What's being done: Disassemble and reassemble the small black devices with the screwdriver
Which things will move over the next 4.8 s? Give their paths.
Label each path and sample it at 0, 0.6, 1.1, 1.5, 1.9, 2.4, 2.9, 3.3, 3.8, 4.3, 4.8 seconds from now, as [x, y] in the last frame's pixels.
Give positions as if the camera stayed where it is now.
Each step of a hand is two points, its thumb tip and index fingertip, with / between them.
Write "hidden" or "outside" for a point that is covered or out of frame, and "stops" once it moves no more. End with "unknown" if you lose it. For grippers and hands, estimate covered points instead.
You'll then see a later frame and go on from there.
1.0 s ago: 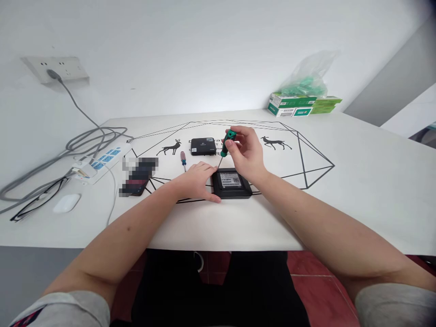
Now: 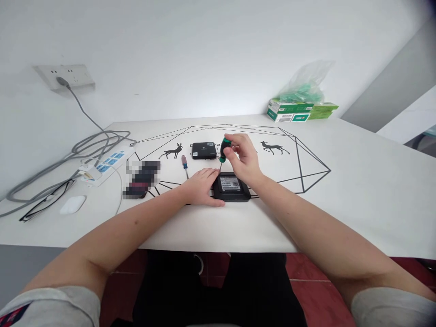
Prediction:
right hand: [225, 148]/[223, 138] [212, 142]/[222, 135] [219, 144]/[221, 137] [222, 142]/[217, 137] [217, 144]/[222, 136] [224, 141]/[216, 137] [224, 139]/[218, 136] [217, 146]/[225, 140] [225, 140]/[217, 136] [218, 145]/[223, 139] [217, 146]/[219, 137]

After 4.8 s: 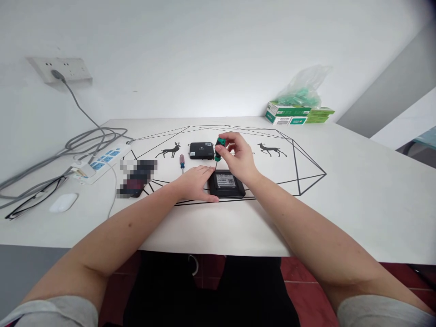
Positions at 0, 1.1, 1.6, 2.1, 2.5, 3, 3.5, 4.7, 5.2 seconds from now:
right hand: [216, 146]/[218, 137] [217, 147]/[222, 135] [213, 155]/[217, 143] [222, 153]/[217, 150] [213, 154]/[225, 152] [228, 153]/[216, 153] [213, 155]/[225, 152] [218, 159]/[216, 154] [207, 157]/[219, 151]

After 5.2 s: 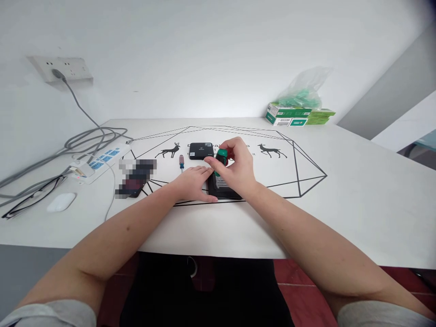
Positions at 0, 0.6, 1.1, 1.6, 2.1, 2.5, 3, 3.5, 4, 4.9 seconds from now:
green and black screwdriver: [220, 167] [223, 163] [246, 172] [251, 180] stops
small black box device: [225, 185] [226, 186] [226, 184] [224, 185] [217, 169] [208, 168] [214, 174] [221, 174] [229, 163] [225, 151]
left hand: [218, 201]/[217, 173] [217, 201]/[217, 173] [218, 203]/[219, 174] [215, 200]/[215, 180] [216, 191]/[212, 170] [217, 185]/[216, 173] [212, 188]/[208, 181] [213, 189]/[210, 174] [213, 188]/[208, 172] [212, 187]/[207, 172]
right hand: [206, 157]/[218, 151] [205, 156]/[225, 148] [236, 159]/[237, 158] [224, 161]/[229, 167] [218, 145]/[222, 149] [197, 174]/[202, 155] [206, 186]/[204, 164] [225, 186]/[217, 169] [230, 174]/[228, 155] [229, 156]/[234, 150]

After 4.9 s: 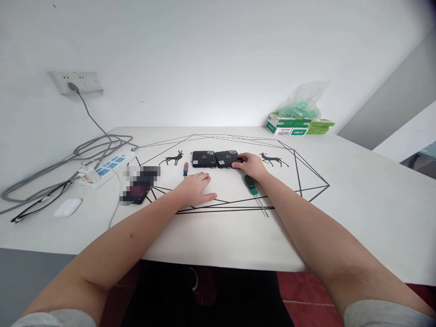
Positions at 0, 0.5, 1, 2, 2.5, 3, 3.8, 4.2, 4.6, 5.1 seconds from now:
green and black screwdriver: [253, 188] [253, 188] [253, 188] [253, 188] [253, 188] [253, 188] [245, 188] [242, 160] [234, 155] [234, 159]
small black box device: [204, 159] [204, 159] [204, 159] [205, 163] [202, 171] [207, 175] [217, 183] [222, 190] stops
left hand: [214, 195]/[209, 179] [202, 178]/[193, 167] [201, 173]/[202, 159] [216, 160]/[207, 154] [219, 178]/[208, 159] unknown
right hand: [231, 164]/[236, 158] [230, 166]/[234, 161] [232, 161]/[236, 162] [235, 160]/[236, 162] [237, 159]/[238, 161] [240, 159]/[241, 162] [234, 189]/[234, 178] [236, 153]/[240, 145] [228, 151]/[234, 138] [227, 150]/[230, 146]

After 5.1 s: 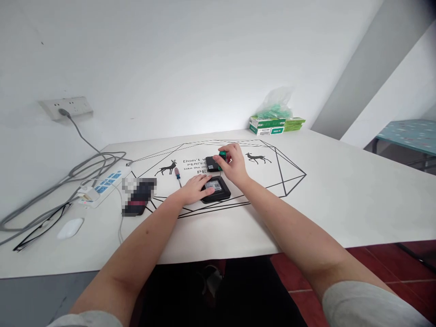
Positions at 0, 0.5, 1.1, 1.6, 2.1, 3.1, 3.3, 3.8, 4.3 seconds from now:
left hand: [216, 192]/[214, 180] [215, 188]/[212, 181] [215, 187]/[212, 179] [215, 187]/[212, 180] [214, 185]/[211, 177] [214, 185]/[211, 177] [213, 185]/[211, 177] [213, 186]/[211, 177] [213, 203]/[212, 178]
right hand: [214, 156]/[217, 151] [218, 152]/[213, 149] [225, 155]/[216, 155] [216, 155]/[218, 151] [224, 154]/[213, 151] [222, 157]/[213, 148] [226, 155]/[214, 150] [215, 157]/[218, 148] [225, 154]/[216, 149]

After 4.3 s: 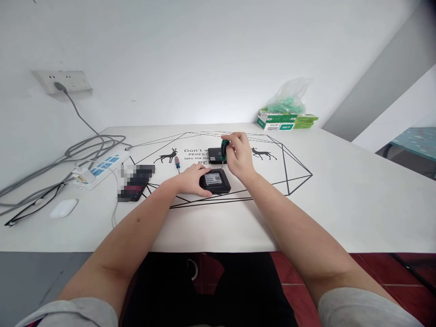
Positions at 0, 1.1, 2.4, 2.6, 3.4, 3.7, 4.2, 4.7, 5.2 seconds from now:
green and black screwdriver: [223, 153] [225, 152] [226, 152] [224, 153] [223, 153] [224, 152] [226, 150] [222, 149] [213, 153]
left hand: [211, 196]/[213, 170] [188, 173]/[192, 168] [196, 166]/[200, 168] [197, 167]/[200, 170] [197, 168]/[200, 171] [198, 168]/[200, 171] [198, 167]/[200, 170] [201, 167]/[202, 171] [186, 160]/[193, 160]
right hand: [230, 146]/[220, 139] [221, 149]/[225, 136] [222, 148]/[226, 136] [222, 150]/[223, 138] [220, 148]/[220, 138] [219, 149]/[222, 135] [222, 146]/[229, 132] [221, 143]/[231, 134] [211, 149]/[217, 138]

